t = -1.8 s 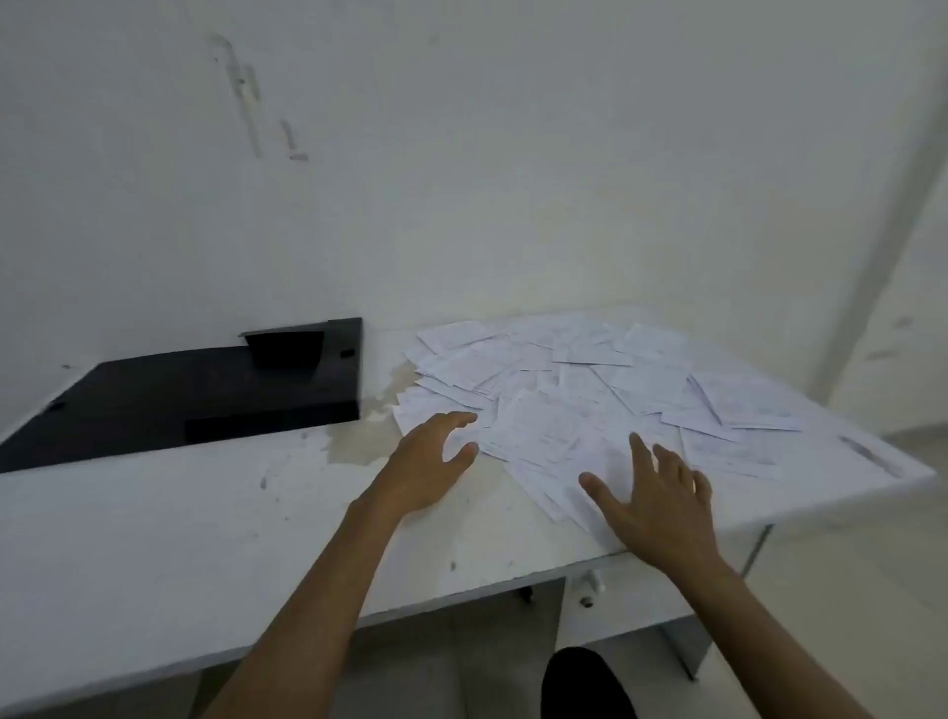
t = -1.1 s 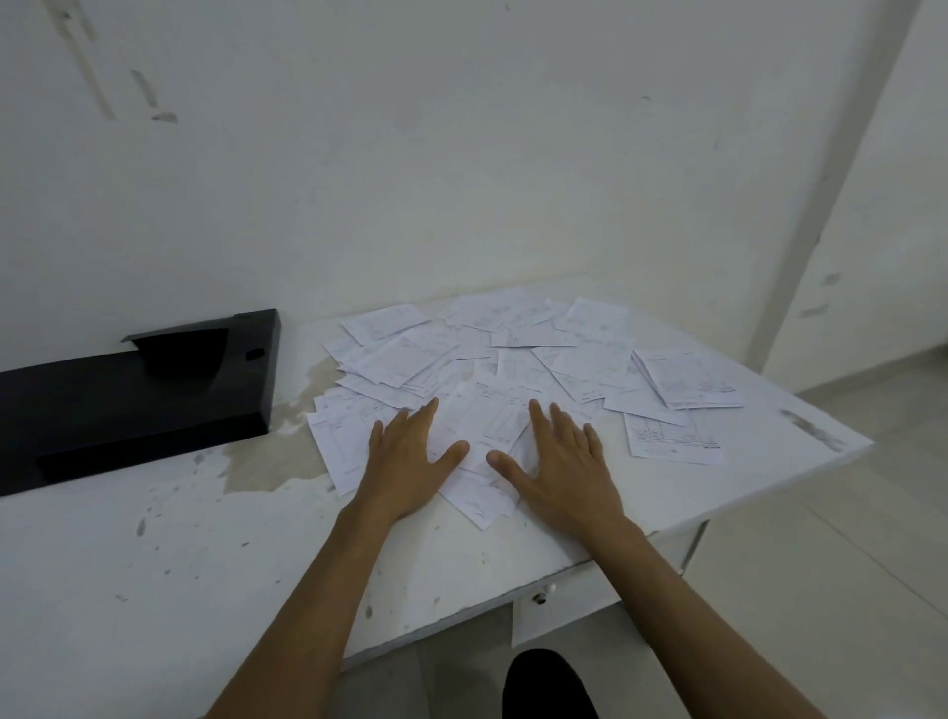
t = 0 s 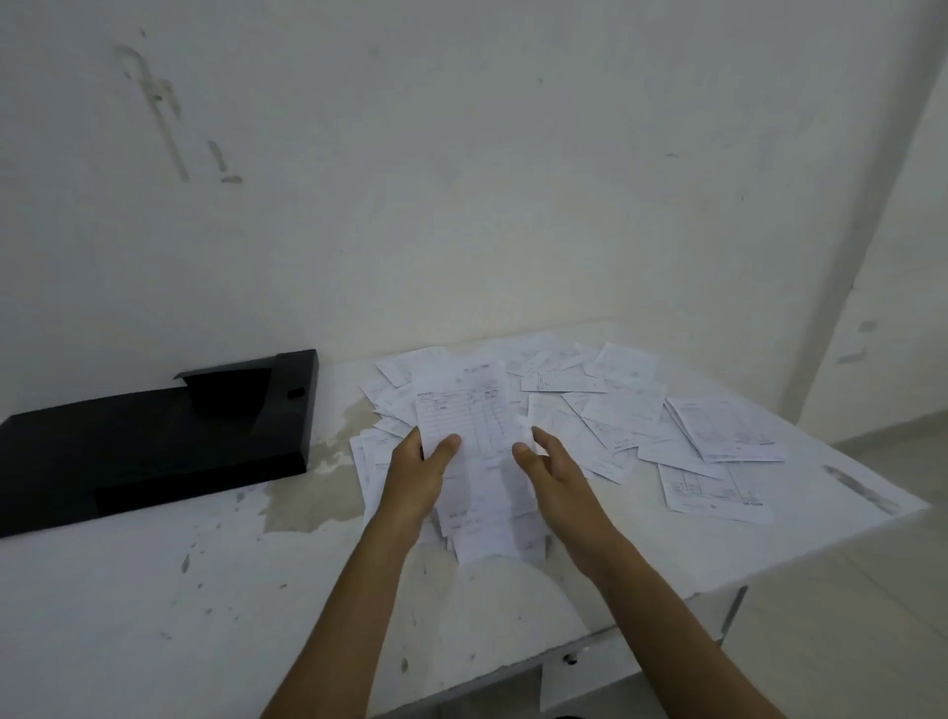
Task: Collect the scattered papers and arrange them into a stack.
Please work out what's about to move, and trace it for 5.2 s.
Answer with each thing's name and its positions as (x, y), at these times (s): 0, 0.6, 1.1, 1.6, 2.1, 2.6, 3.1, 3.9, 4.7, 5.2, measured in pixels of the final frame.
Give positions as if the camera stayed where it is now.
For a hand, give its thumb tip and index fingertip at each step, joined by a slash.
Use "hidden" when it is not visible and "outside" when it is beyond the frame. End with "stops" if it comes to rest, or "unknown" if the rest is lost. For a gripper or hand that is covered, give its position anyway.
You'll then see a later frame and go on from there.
stack of white paper receipts: (480, 467) (485, 448) (495, 447) (494, 447) (492, 446) (492, 446) (486, 424) (494, 429) (506, 456) (483, 465)
bunch of white receipts: (726, 430) (726, 430) (708, 434) (662, 426) (632, 405) (628, 395) (634, 366) (553, 394) hidden hidden
bunch of white receipts: (714, 492) (714, 492) (714, 492) (714, 492) (714, 492) (714, 492) (714, 492) (714, 492) (714, 492) (666, 469)
left hand: (456, 435)/(454, 419) (481, 429)/(476, 413) (495, 433)/(482, 416) (491, 432)/(479, 417) (489, 431)/(477, 415) (489, 428)/(476, 414) (480, 398)/(472, 390) (483, 399)/(462, 384) (504, 427)/(494, 419) (477, 441)/(473, 436)
right hand: (519, 442)/(523, 424) (531, 431)/(532, 413) (693, 421)/(736, 415) (626, 393)/(685, 407) (610, 411)/(654, 405) (630, 397)/(663, 365) (645, 364)/(653, 338) (544, 373)/(544, 359) (525, 392)/(524, 369) (661, 469)/(715, 473)

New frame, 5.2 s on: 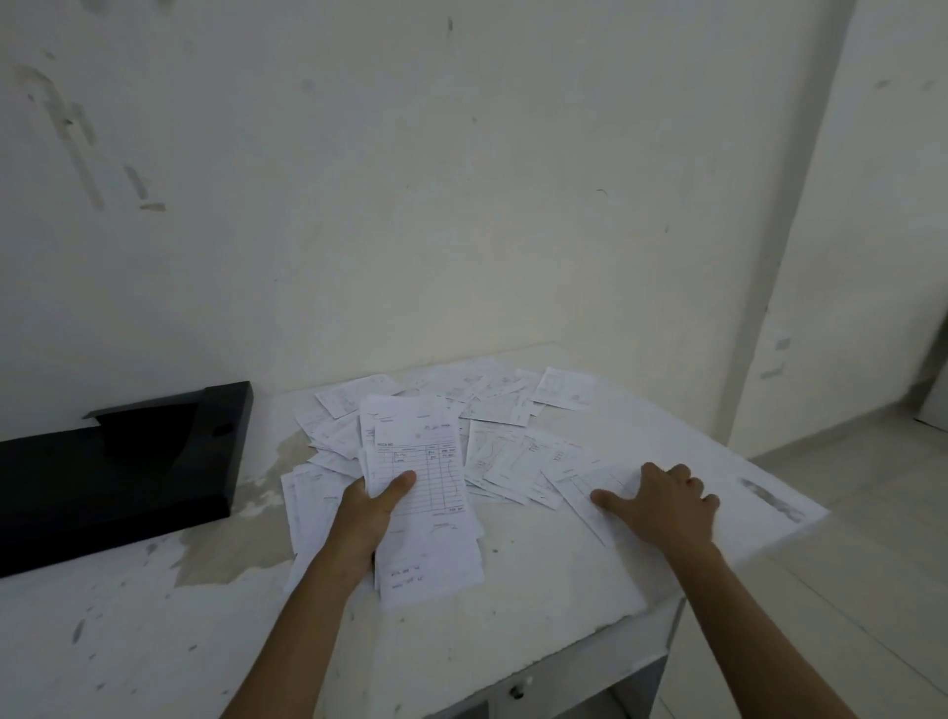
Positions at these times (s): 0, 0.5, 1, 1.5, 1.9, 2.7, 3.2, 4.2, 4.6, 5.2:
stack of white paper receipts: (419, 497) (403, 490) (389, 491) (372, 491) (366, 500) (368, 492) (383, 438) (366, 484) (336, 486) (363, 499)
bunch of white receipts: (595, 491) (541, 471) (503, 467) (491, 458) (474, 449) (478, 427) (462, 367) (399, 419) (366, 436) hidden
left hand: (412, 472)/(410, 466) (398, 462)/(390, 456) (382, 464)/(378, 460) (365, 464)/(363, 459) (360, 472)/(361, 467) (362, 463)/(360, 458) (371, 412)/(381, 402) (353, 445)/(352, 437) (320, 453)/(319, 445) (350, 455)/(343, 442)
right hand: (595, 490)/(646, 491) (549, 450)/(578, 454) (496, 468)/(523, 424) (487, 459)/(535, 453) (455, 457)/(493, 421) (486, 413)/(497, 389) (468, 345)/(483, 320) (408, 402)/(413, 371) (406, 427)/(412, 438) (366, 437)/(366, 428)

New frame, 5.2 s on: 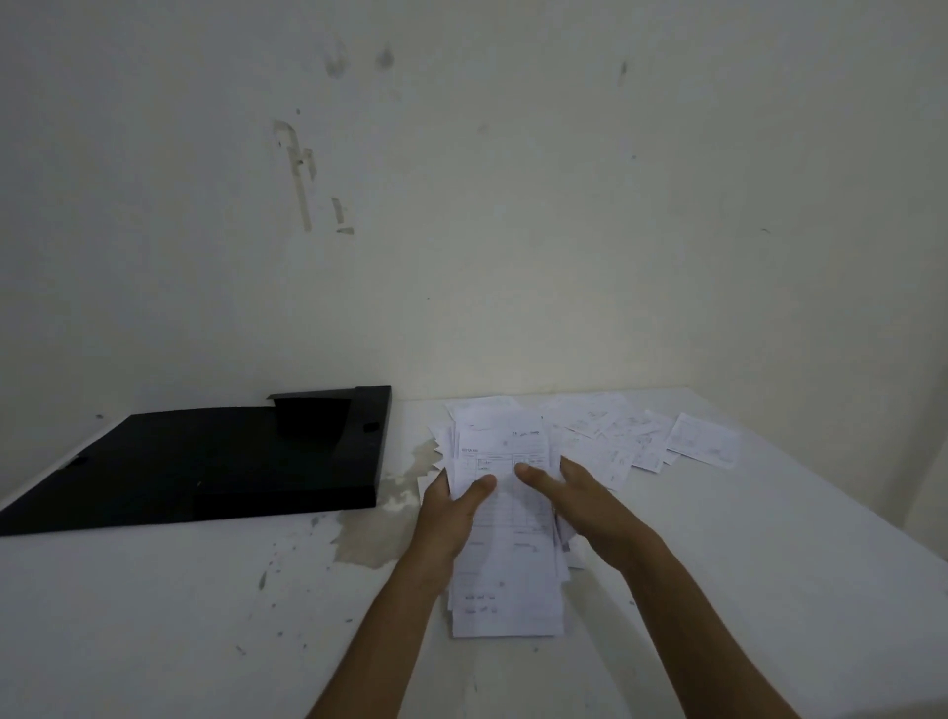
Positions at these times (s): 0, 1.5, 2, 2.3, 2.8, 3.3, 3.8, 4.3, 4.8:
stack of white paper receipts: (504, 519) (632, 508) (570, 526) (553, 537) (530, 542) (493, 543) (474, 538) (491, 562) (506, 510)
bunch of white receipts: hidden (497, 531) (471, 515) (465, 514) (451, 535) hidden hidden hidden hidden
left hand: (495, 474)/(486, 459) (494, 508)/(470, 485) (487, 482)/(474, 461) (481, 479)/(471, 462) (467, 461)/(484, 473) (475, 480)/(481, 475) (455, 487)/(455, 473) (477, 491)/(479, 484) (498, 451)/(492, 444)
right hand: (517, 459)/(512, 451) (649, 485)/(649, 474) (580, 491)/(567, 480) (565, 502)/(552, 489) (543, 506)/(533, 493) (499, 501)/(502, 487) (559, 487)/(572, 463) (563, 445)/(517, 465) (512, 453)/(529, 432)

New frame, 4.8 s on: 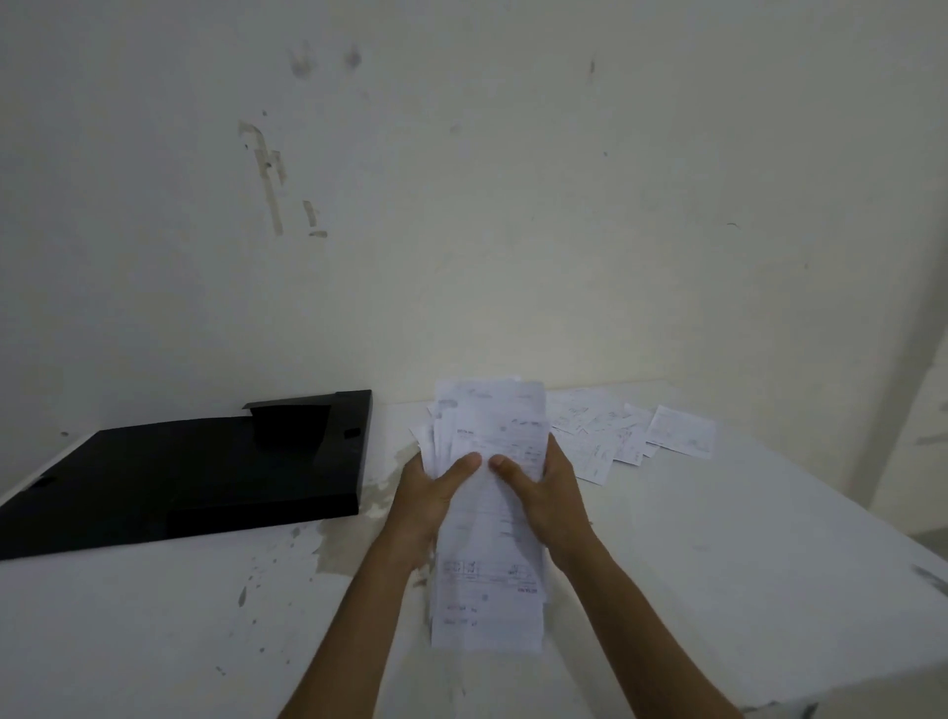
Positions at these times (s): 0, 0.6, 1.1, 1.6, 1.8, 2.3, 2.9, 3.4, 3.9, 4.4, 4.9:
stack of white paper receipts: (489, 511) (537, 501) (605, 474) (617, 466) (619, 466) (618, 466) (589, 481) (524, 477) (504, 505) (478, 511) (494, 483)
bunch of white receipts: (475, 437) (475, 437) (496, 441) (494, 434) (493, 434) (490, 438) (450, 426) (449, 420) (429, 456) hidden hidden
left hand: (479, 453)/(473, 446) (494, 461)/(495, 462) (480, 449)/(454, 434) (499, 452)/(449, 434) (491, 456)/(441, 436) (487, 468)/(443, 441) (448, 450)/(435, 442) (454, 447)/(457, 441) (464, 445)/(465, 432) (473, 468)/(471, 455) (487, 454)/(481, 444)
right hand: (493, 454)/(510, 433) (542, 476)/(548, 464) (614, 455)/(617, 442) (624, 454)/(625, 439) (627, 454)/(628, 440) (626, 454)/(626, 440) (598, 463)/(588, 453) (535, 459)/(538, 441) (504, 470)/(511, 435) (476, 470)/(478, 447) (528, 433)/(530, 432)

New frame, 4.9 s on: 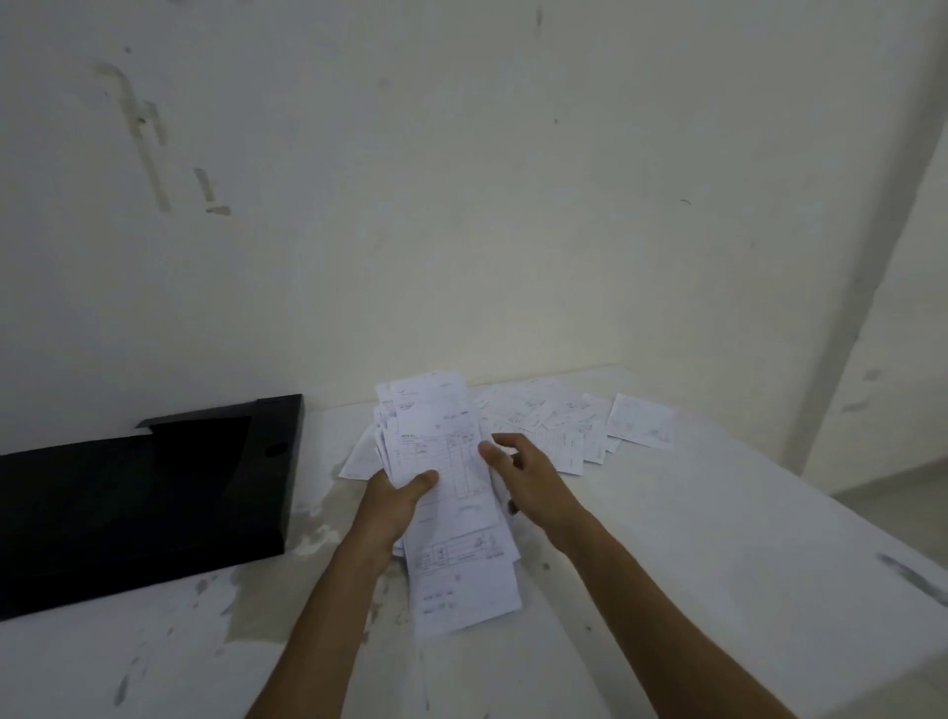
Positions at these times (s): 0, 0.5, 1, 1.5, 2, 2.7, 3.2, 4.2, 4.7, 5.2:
stack of white paper receipts: (446, 501) (462, 472) (455, 471) (457, 469) (456, 466) (441, 432) (451, 450) (404, 485) stops
small bunch of white receipts: (640, 421) (617, 410) (592, 416) (587, 411) (614, 384) (547, 367) (506, 403) hidden hidden hidden
small bunch of white receipts: hidden hidden hidden hidden hidden hidden hidden (515, 446) (525, 441) (578, 434)
left hand: (437, 468)/(430, 455) (448, 450)/(437, 440) (444, 448)/(431, 437) (446, 448)/(435, 437) (444, 443)/(433, 430) (433, 410)/(431, 398) (443, 409)/(432, 399) (399, 458)/(389, 441) (396, 460)/(386, 446) (399, 454)/(390, 439)
right hand: (483, 442)/(485, 439) (599, 429)/(609, 427) (574, 410)/(619, 411) (591, 413)/(614, 395) (636, 395)/(640, 377) (578, 378)/(566, 350) (480, 383)/(475, 372) (512, 423)/(523, 423) (531, 451)/(557, 437) (587, 440)/(600, 426)

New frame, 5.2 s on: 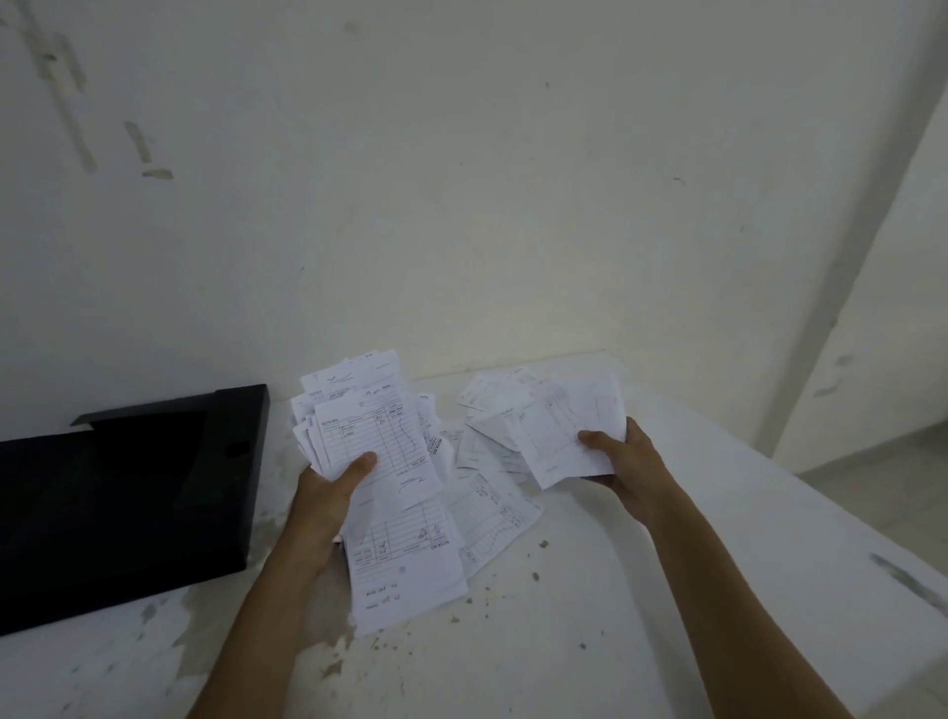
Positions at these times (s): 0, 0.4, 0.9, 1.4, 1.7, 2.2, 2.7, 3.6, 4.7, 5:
stack of white paper receipts: (381, 489) (420, 490) (423, 506) (401, 488) (400, 476) (400, 476) (402, 475) (390, 459) (382, 542) (378, 551)
small bunch of white receipts: (567, 430) (508, 415) hidden hidden hidden hidden hidden hidden hidden hidden
small bunch of white receipts: (498, 400) (498, 400) (498, 400) (498, 400) (498, 392) (506, 393) (506, 394) (521, 378) hidden hidden
left hand: (375, 455)/(365, 437) (413, 454)/(410, 440) (419, 453)/(400, 432) (396, 443)/(391, 435) (388, 437)/(381, 430) (387, 437)/(376, 430) (389, 437)/(381, 432) (379, 419)/(369, 405) (377, 476)/(375, 461) (367, 503)/(368, 488)
right hand: (577, 436)/(590, 421) (517, 430)/(516, 409) (458, 430)/(448, 430) (485, 418)/(482, 426) (512, 418)/(513, 406) (505, 423)/(546, 395) (510, 417)/(542, 381) (542, 406)/(551, 388) (417, 450)/(400, 437) (394, 491)/(401, 449)

